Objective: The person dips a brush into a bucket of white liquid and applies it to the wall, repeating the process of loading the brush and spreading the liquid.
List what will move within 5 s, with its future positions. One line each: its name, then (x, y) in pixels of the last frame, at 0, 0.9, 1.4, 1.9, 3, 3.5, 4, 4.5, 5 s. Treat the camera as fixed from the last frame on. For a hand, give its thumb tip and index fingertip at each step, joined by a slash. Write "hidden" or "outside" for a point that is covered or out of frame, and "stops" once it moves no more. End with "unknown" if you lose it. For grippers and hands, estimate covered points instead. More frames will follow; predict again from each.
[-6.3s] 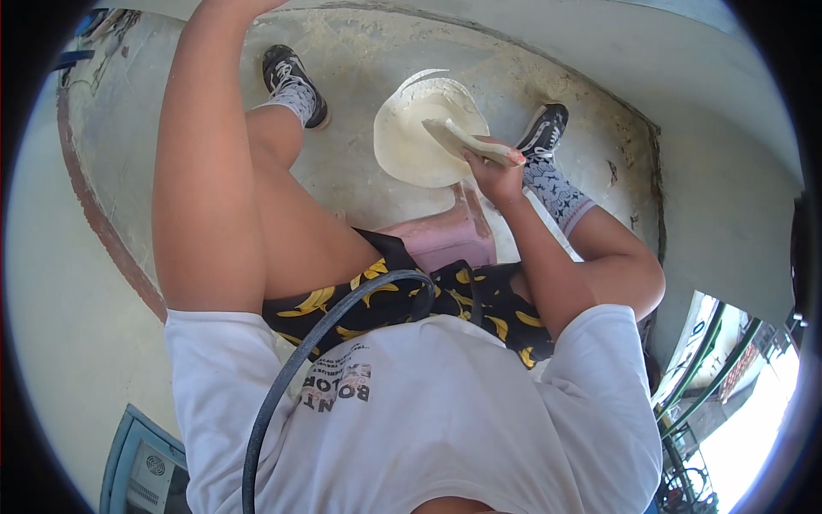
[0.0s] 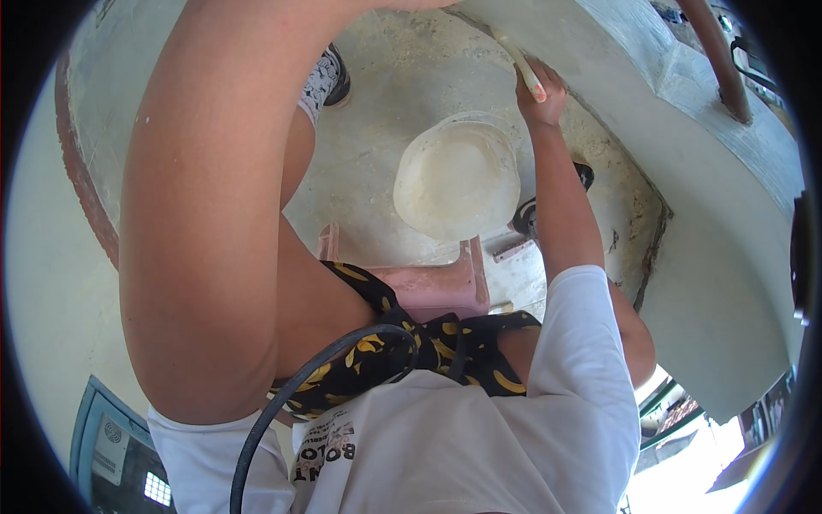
paint-covered brush with orange handle tip: (516, 59) hidden hidden hidden (646, 101) (577, 81) (648, 99) (594, 82) (641, 105)

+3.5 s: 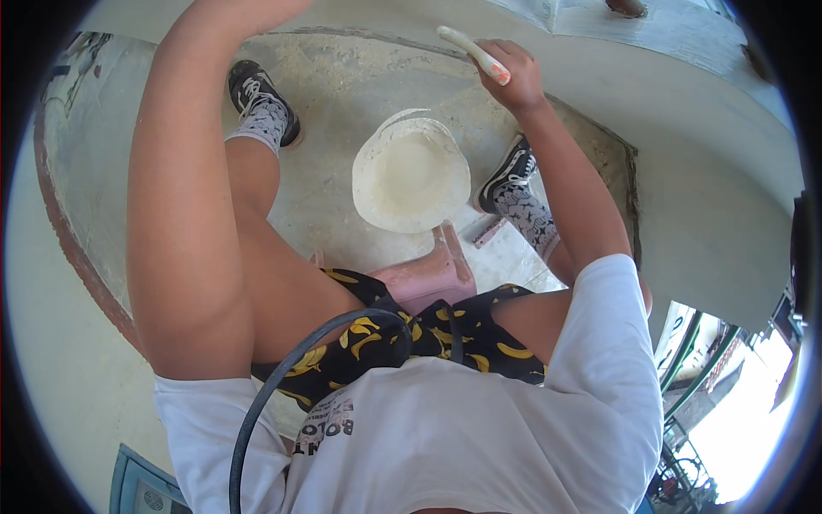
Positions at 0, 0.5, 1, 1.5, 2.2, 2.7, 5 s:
paint-covered brush with orange handle tip: (471, 50) (531, 35) (484, 44) (521, 41) (521, 36) (569, 82) hidden
right hand: (478, 51)/(480, 44) (523, 33)/(529, 27) (483, 46)/(487, 39) (509, 40)/(513, 30) (518, 38)/(523, 29) (559, 84)/(567, 76) unknown

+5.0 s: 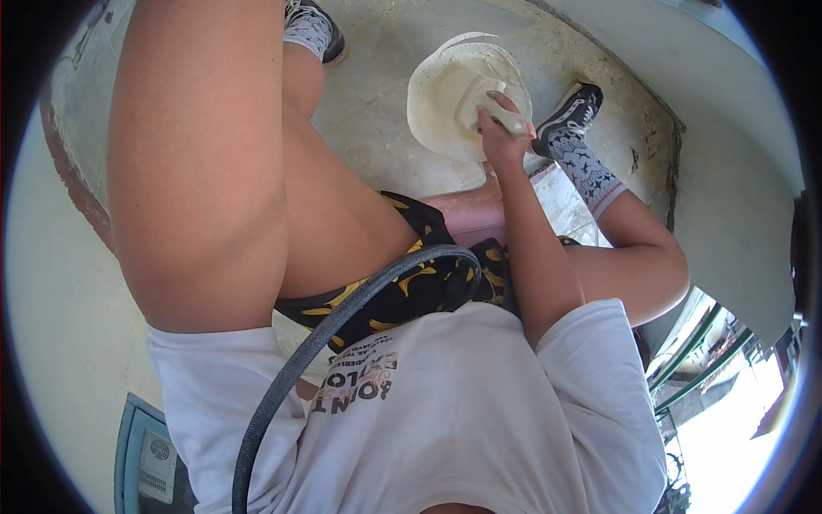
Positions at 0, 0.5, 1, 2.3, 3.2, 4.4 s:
paint-covered brush with orange handle tip: hidden hidden (504, 132) (581, 20) (574, 42) (572, 9)

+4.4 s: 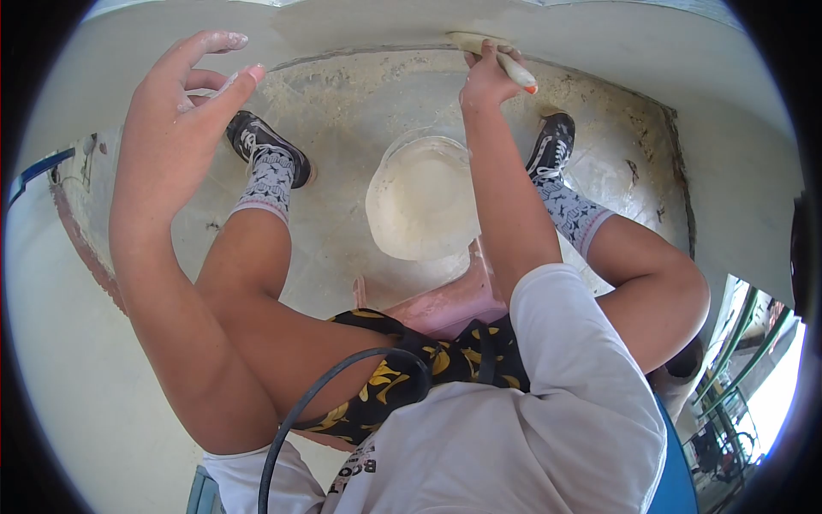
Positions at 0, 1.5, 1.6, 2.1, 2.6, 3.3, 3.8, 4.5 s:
paint-covered brush with orange handle tip: (495, 55) (506, 87) (510, 68) (527, 49) (519, 58) (463, 45) (487, 54) (480, 31)
left hand: (255, 71)/(235, 44) (258, 70)/(243, 38) (262, 67)/(248, 36) (280, 58)/(265, 28) (255, 75)/(239, 50) (225, 83)/(214, 65) (254, 61)/(235, 33) (229, 66)/(213, 35)
right hand: (486, 42)/(501, 47) (494, 71)/(511, 78) (500, 53)/(515, 61) (517, 31)/(536, 41) (500, 45)/(524, 53) (443, 27)/(467, 33) (470, 37)/(490, 45) (459, 6)/(481, 13)

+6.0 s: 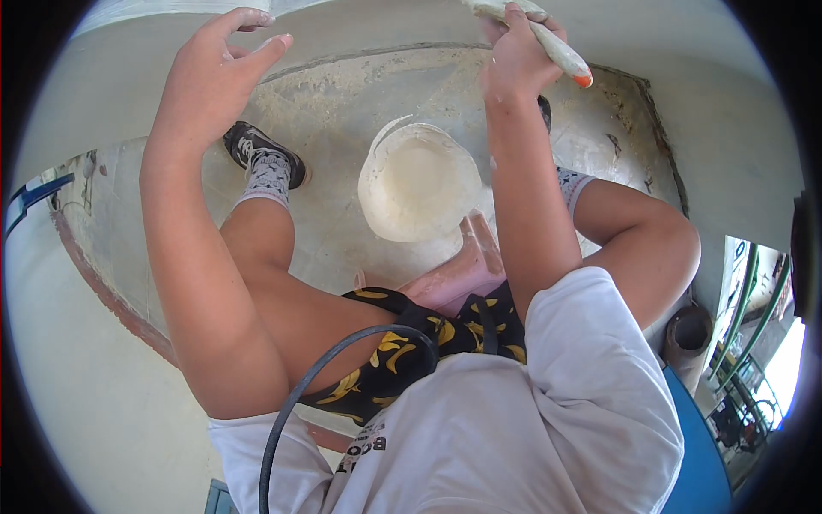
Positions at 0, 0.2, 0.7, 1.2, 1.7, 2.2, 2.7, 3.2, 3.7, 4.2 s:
paint-covered brush with orange handle tip: (533, 28) (542, 27) (529, 59) (516, 95) (528, 107) (480, 142) (434, 178) (428, 175) stops
left hand: (285, 39)/(264, 20) (284, 37)/(263, 21) (294, 38)/(273, 24) (306, 41)/(285, 25) (304, 28)/(282, 9) unknown
right hand: (516, 6)/(532, 7) (525, 7)/(536, 8) (519, 47)/(531, 53) (507, 85)/(519, 90) (535, 112)/(542, 95) unknown

